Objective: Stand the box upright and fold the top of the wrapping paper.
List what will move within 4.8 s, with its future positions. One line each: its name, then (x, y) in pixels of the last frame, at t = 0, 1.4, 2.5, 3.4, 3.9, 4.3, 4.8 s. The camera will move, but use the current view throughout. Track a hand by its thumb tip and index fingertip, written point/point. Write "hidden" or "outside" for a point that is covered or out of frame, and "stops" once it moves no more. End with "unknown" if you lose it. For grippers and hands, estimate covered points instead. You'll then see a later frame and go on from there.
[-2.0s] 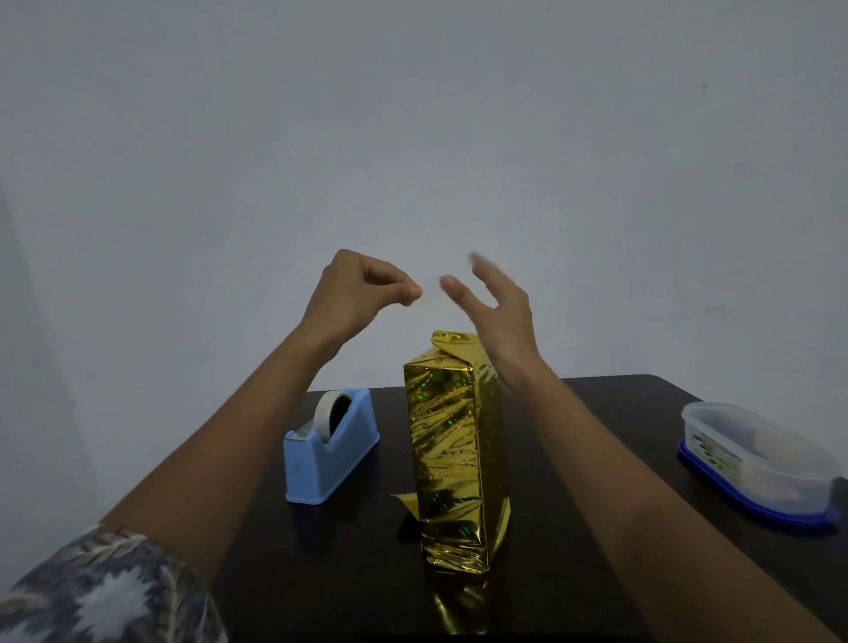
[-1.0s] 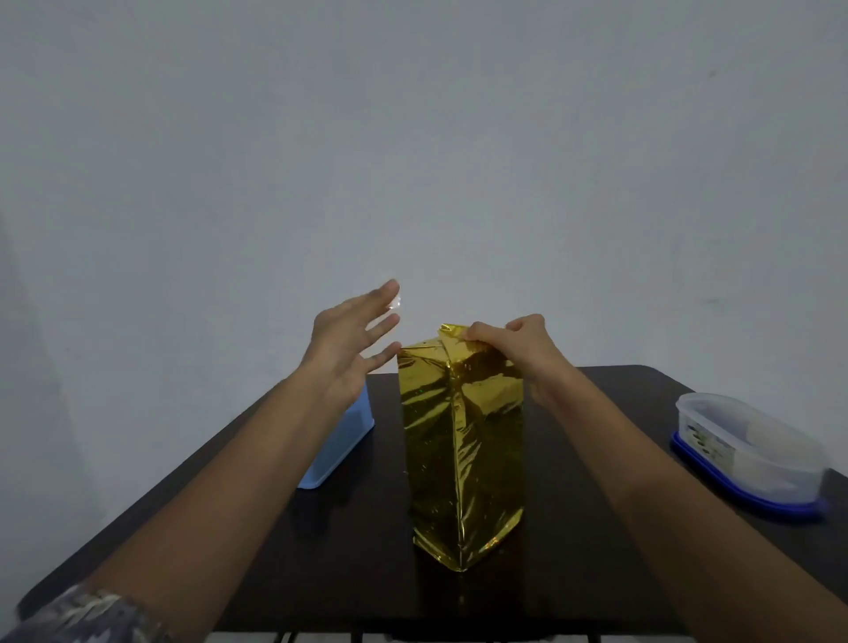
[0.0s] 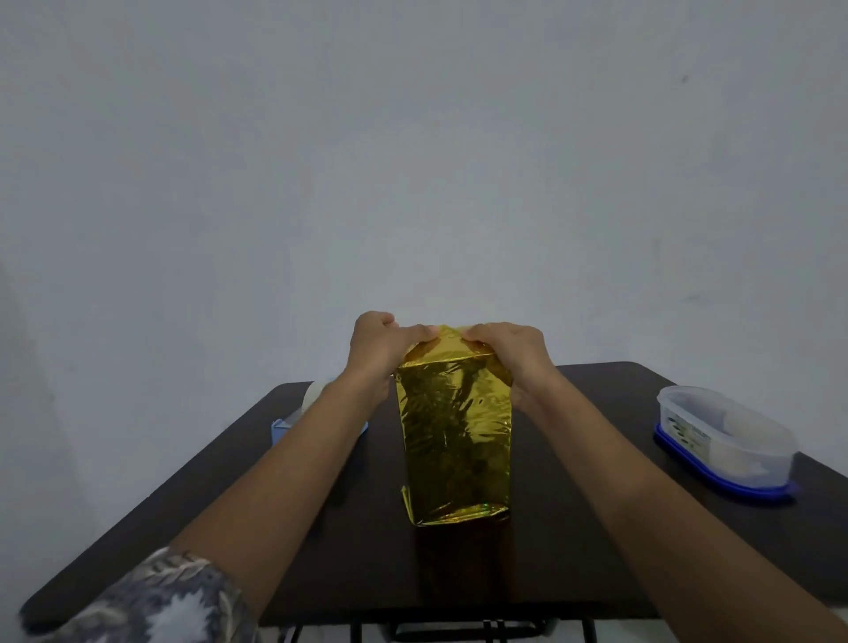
box wrapped in gold foil paper: (456, 427) (474, 419) (474, 419) (470, 417) stops
left hand: (439, 323)/(392, 312) (473, 332)/(463, 340) (477, 346)/(457, 343) (475, 357)/(431, 325) (441, 362)/(427, 361) (436, 356)/(431, 348) (455, 345)/(460, 343)
right hand: (457, 336)/(465, 342) (479, 349)/(483, 345) (497, 331)/(485, 342) (473, 343)/(484, 353) (472, 342)/(482, 353) (468, 340)/(479, 355) (472, 336)/(482, 339)

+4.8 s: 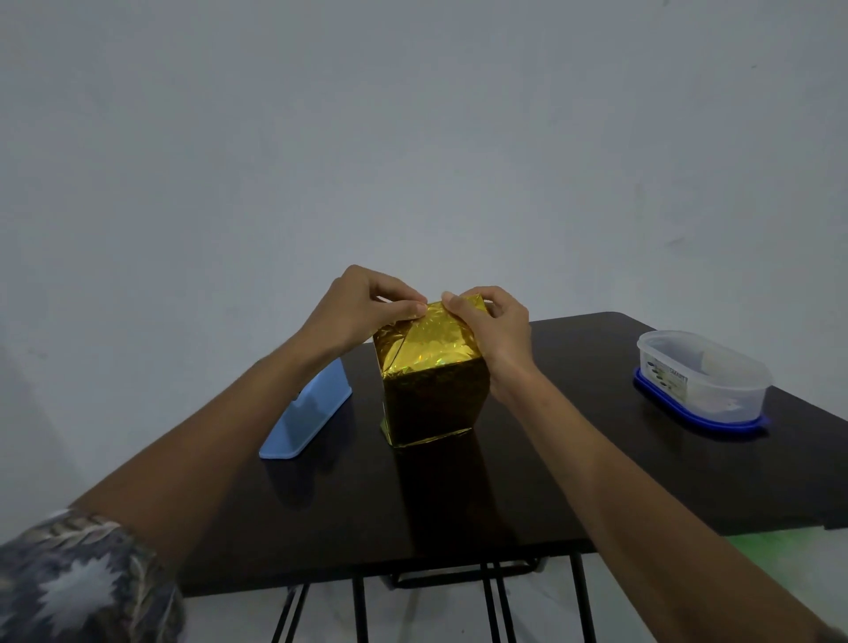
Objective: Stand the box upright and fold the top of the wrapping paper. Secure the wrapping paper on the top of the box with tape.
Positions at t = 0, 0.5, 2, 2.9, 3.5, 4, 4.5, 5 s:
box wrapped in gold foil paper: (432, 374) (431, 374) (449, 355) (448, 356) (439, 355) (445, 353) (443, 358) (443, 365)
left hand: (424, 301)/(430, 299) (431, 295)/(436, 306) (462, 306)/(448, 284) (503, 243)/(483, 208) (367, 178)/(361, 189) (437, 374)/(418, 326) (432, 376)/(415, 330) (429, 378)/(416, 337)
right hand: (442, 291)/(453, 294) (444, 300)/(440, 298) (457, 371)/(485, 312) (455, 382)/(477, 317) (459, 384)/(478, 319) (476, 347)/(493, 298) (472, 276)/(460, 275) (452, 285)/(439, 268)

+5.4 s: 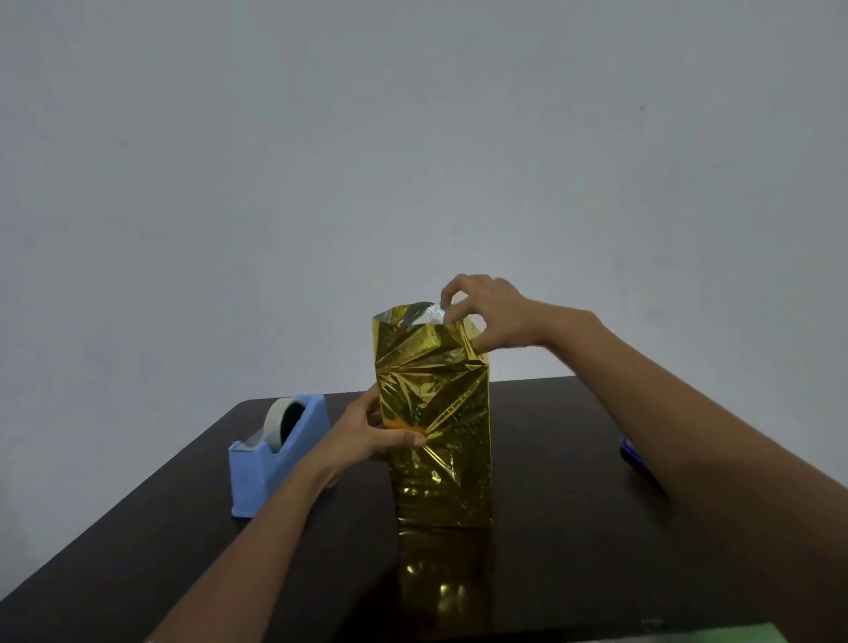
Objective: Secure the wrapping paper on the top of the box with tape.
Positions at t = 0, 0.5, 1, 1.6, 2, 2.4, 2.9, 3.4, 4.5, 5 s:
left hand: (425, 442)/(411, 391) (423, 435)/(409, 387) (427, 444)/(409, 393) (426, 448)/(413, 402) (447, 319)/(420, 342) (448, 360)/(410, 355) (444, 362)/(405, 350) (433, 326)/(401, 350) (266, 435)/(264, 437) (250, 442)/(250, 446)
right hand: (462, 352)/(438, 334) (498, 344)/(493, 348) (456, 349)/(443, 334) (433, 374)/(433, 334) (426, 386)/(433, 335) (458, 327)/(456, 294) (443, 365)/(440, 338) (439, 370)/(437, 333) (439, 369)/(440, 334) (446, 356)/(445, 329)

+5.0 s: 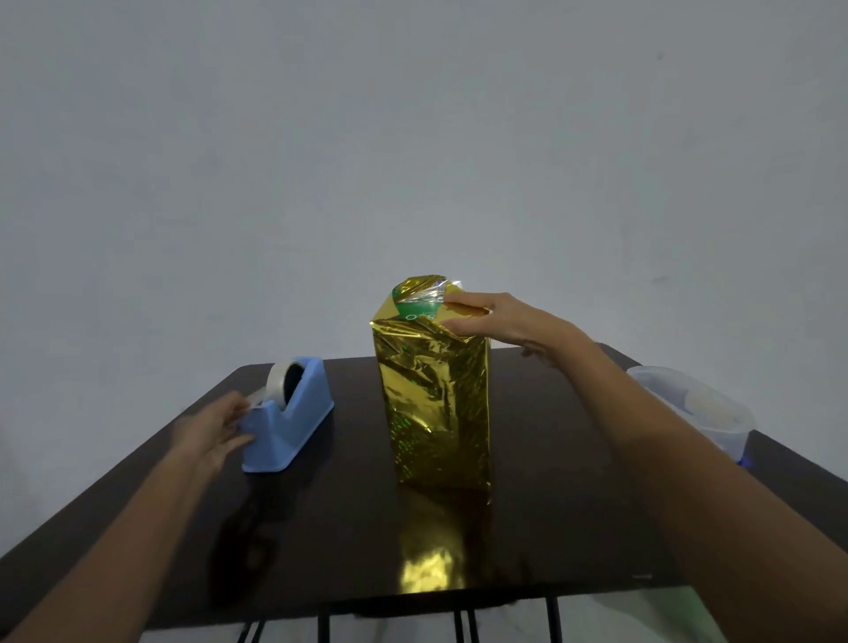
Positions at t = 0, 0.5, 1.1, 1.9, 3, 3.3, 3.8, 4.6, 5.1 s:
blue tape dispenser: (286, 416) (286, 416) (286, 416) (286, 416) (289, 413) (300, 430) (302, 437) stops
left hand: (247, 405)/(247, 408) (260, 409)/(245, 433) (284, 274)/(292, 297) (458, 311)/(433, 320) (302, 434)/(249, 417) (326, 445)/(252, 425) (395, 302)/(405, 307) (416, 318)/(437, 308) (429, 336)/(437, 308)
right hand: (444, 318)/(444, 290) (443, 317)/(439, 288) (437, 330)/(437, 297) (432, 334)/(437, 300) (440, 371)/(496, 299) (442, 371)/(493, 301) (445, 381)/(492, 298) (451, 387)/(496, 293) (474, 357)/(485, 292)

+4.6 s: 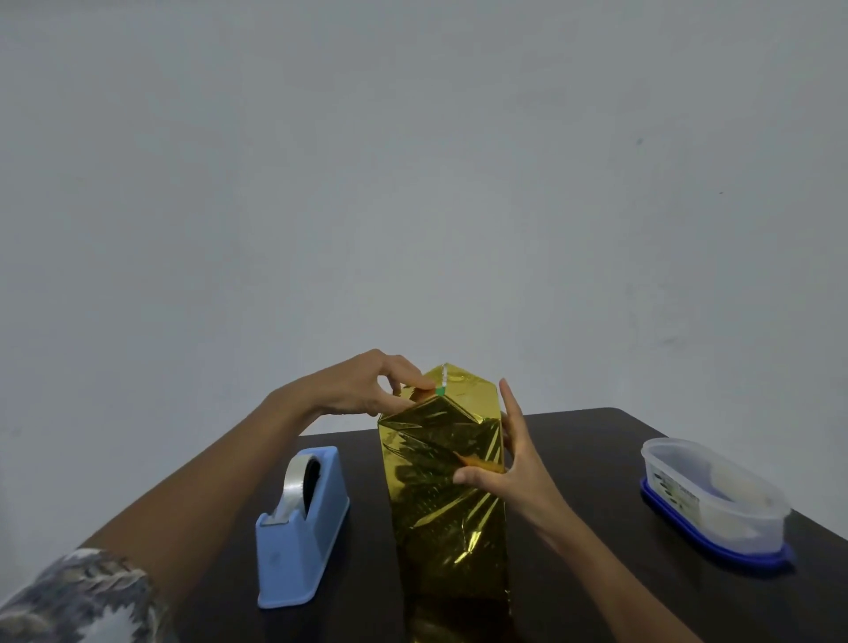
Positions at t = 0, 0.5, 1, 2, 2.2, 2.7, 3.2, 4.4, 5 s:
left hand: (420, 404)/(441, 390) (432, 424)/(441, 390) (434, 431)/(425, 369) (304, 497)/(275, 513) (297, 504)/(284, 519) (296, 511)/(289, 518) (303, 495)/(299, 499) (302, 494)/(299, 492) (299, 491)/(293, 501)
right hand: (456, 482)/(498, 375) (477, 448)/(488, 373) (416, 401)/(411, 379) (418, 410)/(428, 375) (416, 414)/(427, 378) (413, 411)/(424, 377) (415, 411)/(428, 379) (413, 408)/(427, 380) (412, 402)/(426, 379)

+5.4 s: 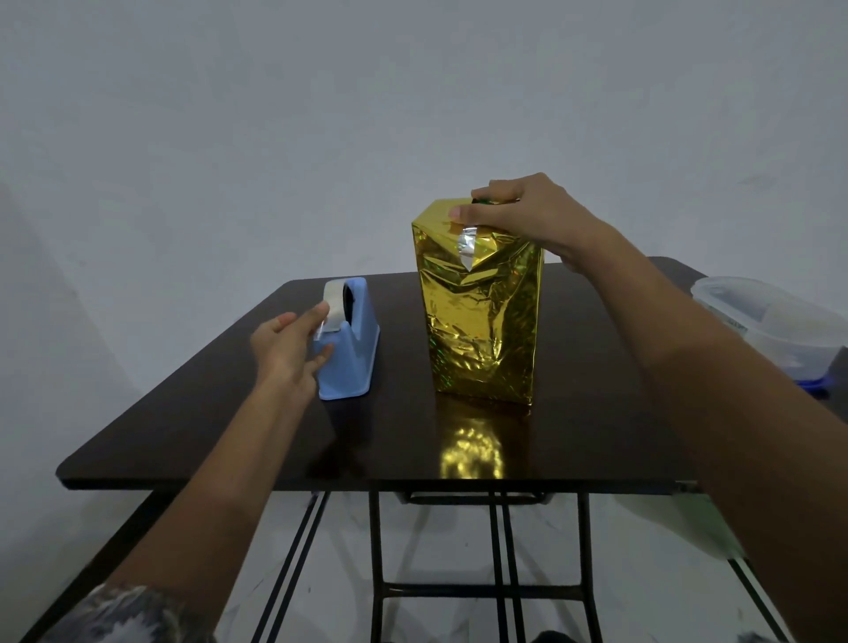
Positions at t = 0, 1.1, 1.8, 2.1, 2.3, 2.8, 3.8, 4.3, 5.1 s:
piece of clear tape: hidden hidden hidden hidden hidden hidden (458, 184) (480, 189) hidden
left hand: (327, 306)/(309, 316) (336, 336)/(329, 343) (333, 339)/(324, 348) (331, 337)/(326, 344) (326, 331)/(331, 343) (338, 347)/(330, 366) (460, 179)/(467, 192) (475, 204)/(481, 208) (505, 191)/(467, 217)
right hand: (442, 207)/(460, 195) (443, 205)/(460, 193) (442, 206)/(458, 196) (443, 206)/(460, 194) (442, 207)/(459, 195) (446, 210)/(462, 193) (450, 222)/(465, 187) (449, 220)/(462, 184) (443, 221)/(494, 121)

